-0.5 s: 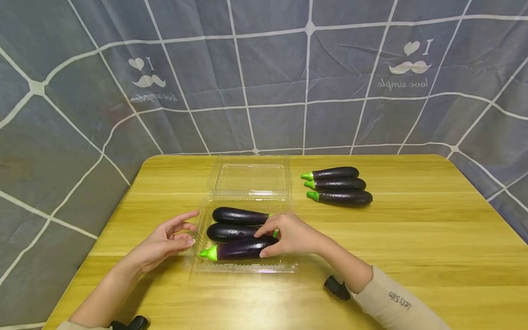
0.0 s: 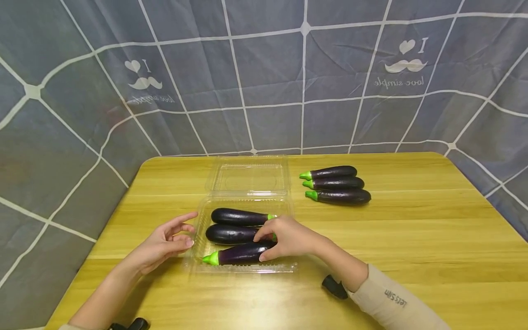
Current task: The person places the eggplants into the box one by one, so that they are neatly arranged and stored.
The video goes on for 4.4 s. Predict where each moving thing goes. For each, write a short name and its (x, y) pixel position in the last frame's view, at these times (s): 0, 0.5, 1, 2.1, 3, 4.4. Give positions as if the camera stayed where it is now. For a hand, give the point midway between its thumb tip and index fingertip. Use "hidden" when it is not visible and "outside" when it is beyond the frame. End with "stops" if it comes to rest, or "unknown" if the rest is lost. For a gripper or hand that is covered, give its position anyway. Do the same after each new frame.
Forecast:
right hand: (254, 253) (255, 254) (256, 254) (281, 225) (332, 205) (353, 189)

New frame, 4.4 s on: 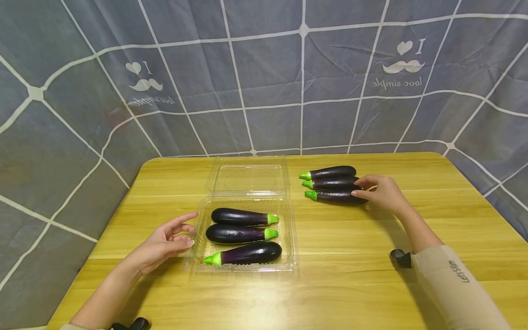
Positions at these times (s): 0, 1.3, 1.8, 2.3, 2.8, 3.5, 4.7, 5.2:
purple eggplant with green stem: (337, 197) (338, 198) (335, 201) (334, 201) (332, 198) (321, 197) (288, 200) (275, 203)
right hand: (352, 189) (353, 198) (351, 201) (351, 202) (350, 199) (339, 198) (307, 199) (294, 202)

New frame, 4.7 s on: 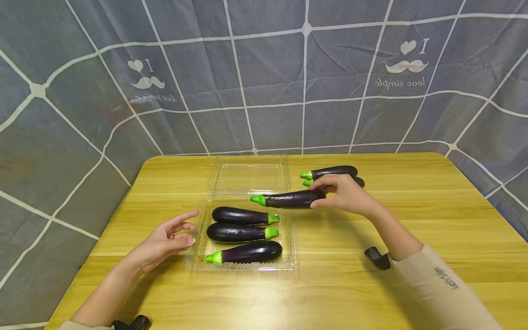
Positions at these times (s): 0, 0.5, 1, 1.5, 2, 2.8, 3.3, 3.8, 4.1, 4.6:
purple eggplant with green stem: (289, 200) (276, 202) (262, 205) (255, 206) (254, 205) stops
right hand: (308, 199) (295, 202) (280, 203) (270, 204) (268, 204) (264, 205) (263, 207) (264, 205) (269, 200) (287, 194)

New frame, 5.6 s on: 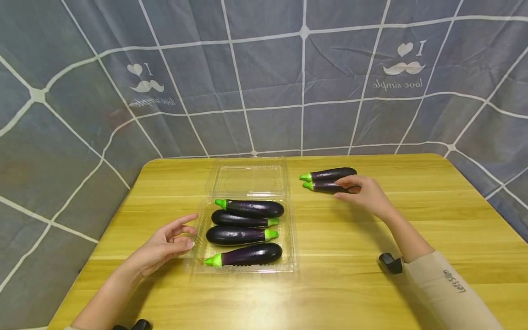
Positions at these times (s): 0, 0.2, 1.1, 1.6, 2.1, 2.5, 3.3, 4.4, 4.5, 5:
purple eggplant with green stem: (332, 186) (332, 186) (332, 186) (332, 186) (333, 185) (333, 186) (332, 191) (328, 198) (327, 199) (326, 203)
right hand: (333, 189) (340, 187) (347, 182) (347, 183) (347, 185) (347, 186) (347, 191) (343, 197) (343, 198) (343, 202)

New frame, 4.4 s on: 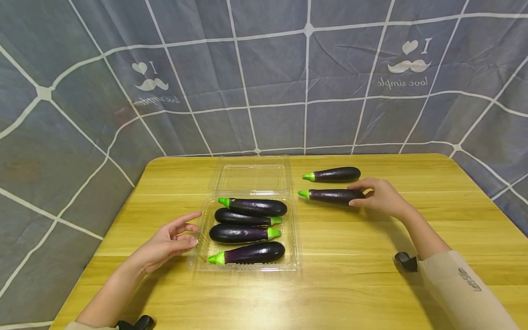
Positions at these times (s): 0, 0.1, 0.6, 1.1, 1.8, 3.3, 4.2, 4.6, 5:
purple eggplant with green stem: (332, 196) (331, 197) (330, 200) (327, 199) (313, 198) (261, 218) (255, 224) stops
right hand: (347, 196) (346, 197) (346, 201) (345, 200) (332, 199) (279, 216) (270, 226) (268, 230) (267, 231)

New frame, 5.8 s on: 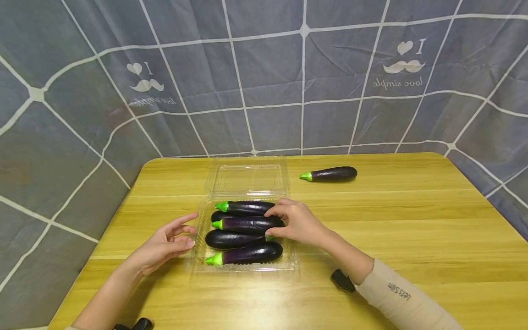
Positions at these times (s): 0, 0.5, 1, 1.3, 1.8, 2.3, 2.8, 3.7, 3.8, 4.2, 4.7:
right hand: (262, 227) (267, 220) (288, 204) (303, 196) (328, 183) (342, 176) (344, 170) (338, 173) (338, 173) (338, 174) (332, 176)

